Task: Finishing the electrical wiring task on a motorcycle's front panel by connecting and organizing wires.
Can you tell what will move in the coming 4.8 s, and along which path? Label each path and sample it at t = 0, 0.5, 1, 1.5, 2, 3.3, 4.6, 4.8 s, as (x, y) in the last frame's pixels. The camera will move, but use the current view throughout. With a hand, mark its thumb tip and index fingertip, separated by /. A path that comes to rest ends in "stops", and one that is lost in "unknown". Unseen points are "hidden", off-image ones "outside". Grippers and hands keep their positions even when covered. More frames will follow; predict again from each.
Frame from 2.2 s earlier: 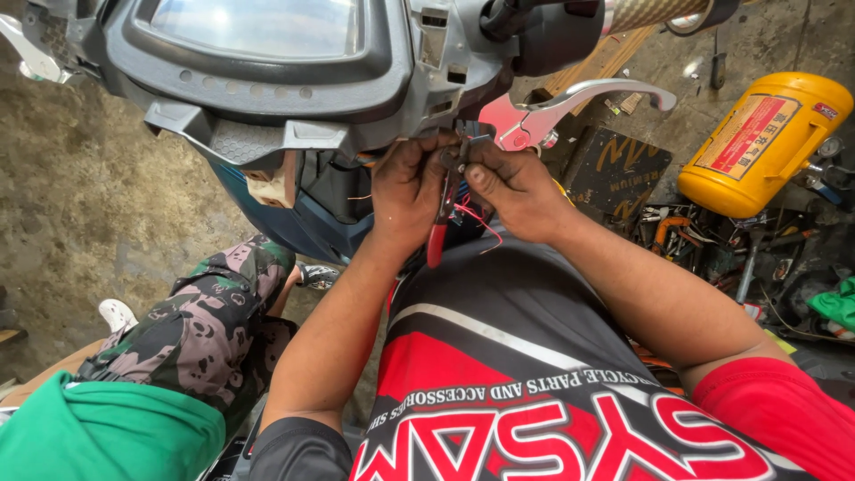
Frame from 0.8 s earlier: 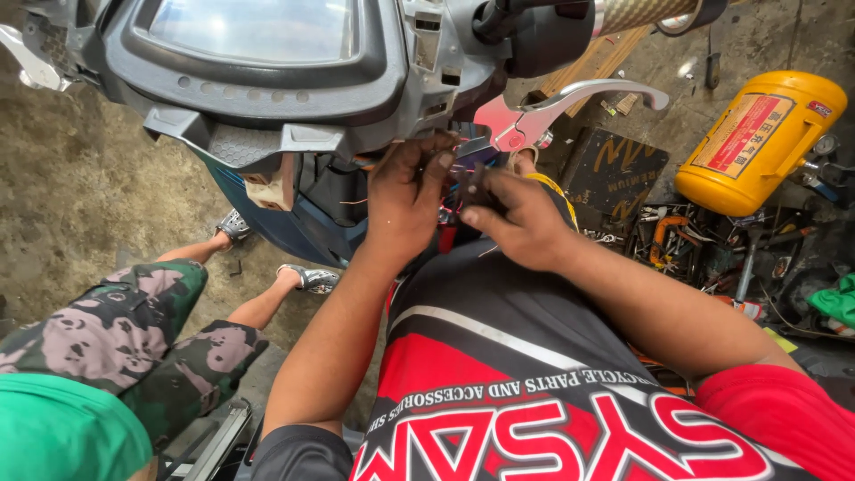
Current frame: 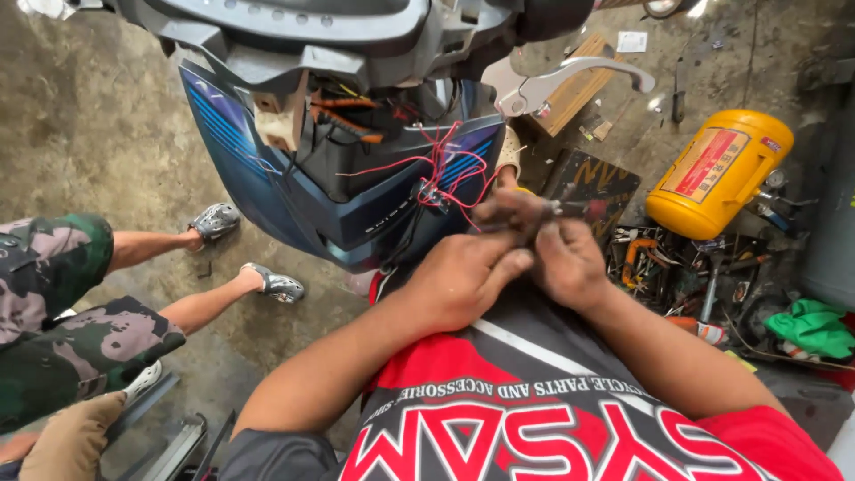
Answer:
red-handled cutting pliers: (568, 210) (537, 145) (457, 151) (456, 152) (458, 155) hidden (563, 46) outside
red wire bundle with small switch: (438, 174) (461, 184) (442, 173) (437, 169) (441, 172) (457, 176) (442, 191) (435, 178)
left hand: (525, 253)/(511, 264) (450, 119)/(455, 109) (448, 120)/(455, 106) (448, 112)/(450, 110) (462, 114)/(468, 110) (468, 101)/(480, 110) (437, 196)/(417, 162) (420, 238)/(407, 206)
right hand: (513, 245)/(501, 200) (495, 153)/(479, 159) (468, 129)/(445, 142) (466, 127)/(447, 139) (468, 130)/(448, 148) (468, 144)/(450, 158) (506, 39)/(494, 8) outside

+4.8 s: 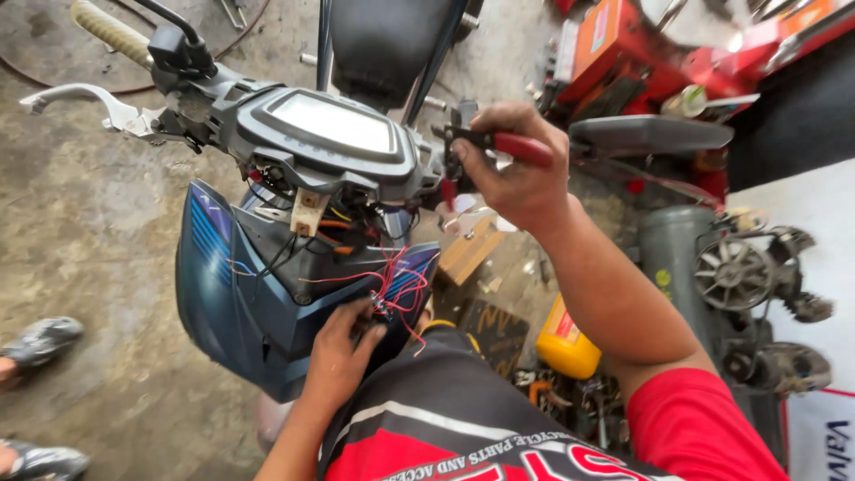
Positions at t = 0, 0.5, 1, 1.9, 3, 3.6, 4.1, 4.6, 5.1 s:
red-handled cutting pliers: (484, 147) (430, 136) (464, 176) stops
left hand: (383, 328)/(372, 303) (365, 356)/(359, 328) (394, 302)/(392, 283) (410, 239)/(406, 228) (396, 251)/(378, 258) (420, 242)/(400, 247) (409, 245)/(390, 248) (410, 244)/(394, 250) (428, 227)/(425, 226)
right hand: (456, 139)/(472, 123) (415, 145)/(406, 126) (481, 222)/(473, 204) (414, 257)/(404, 256) (404, 251)/(404, 257) (410, 252)/(411, 245) (412, 244)/(414, 238) (409, 251)/(417, 257) (411, 239)/(420, 244)

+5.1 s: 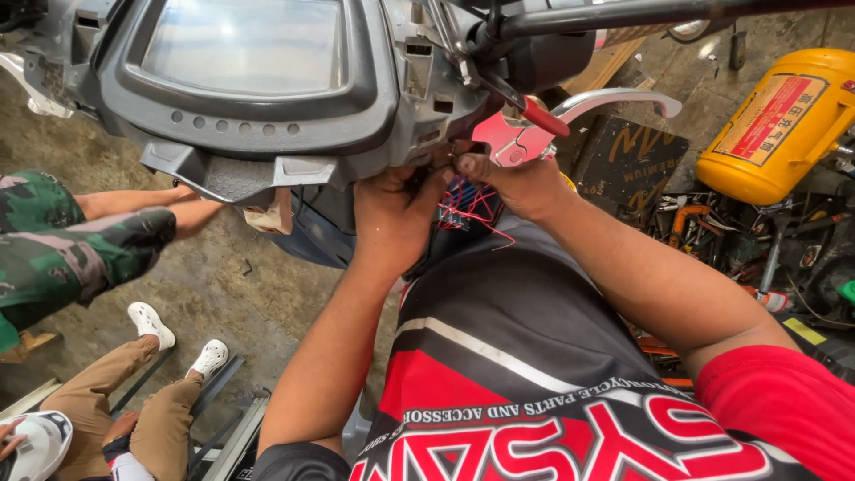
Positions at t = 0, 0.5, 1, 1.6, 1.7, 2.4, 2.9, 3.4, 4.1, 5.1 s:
red wire bundle with small switch: (464, 207) (472, 211) (465, 211) (462, 204) (465, 205) (467, 204) (465, 211) (465, 210) (455, 219) (453, 233)
left hand: (458, 158)/(455, 154) (475, 167)/(467, 157) (455, 165)/(454, 154) (446, 169)/(449, 173) (450, 168)/(454, 171) (447, 173)/(431, 185) (442, 167)/(438, 178) (458, 172)/(445, 171) (437, 166)/(436, 154) (434, 172)/(432, 173)
right hand: (449, 156)/(465, 159) (460, 163)/(470, 153) (471, 166)/(465, 167) (475, 166)/(471, 163) (460, 160)/(466, 138) (459, 171)/(461, 131) (451, 160)/(451, 146) (453, 161)/(454, 149) (463, 153)/(463, 153) (461, 169)/(463, 174)

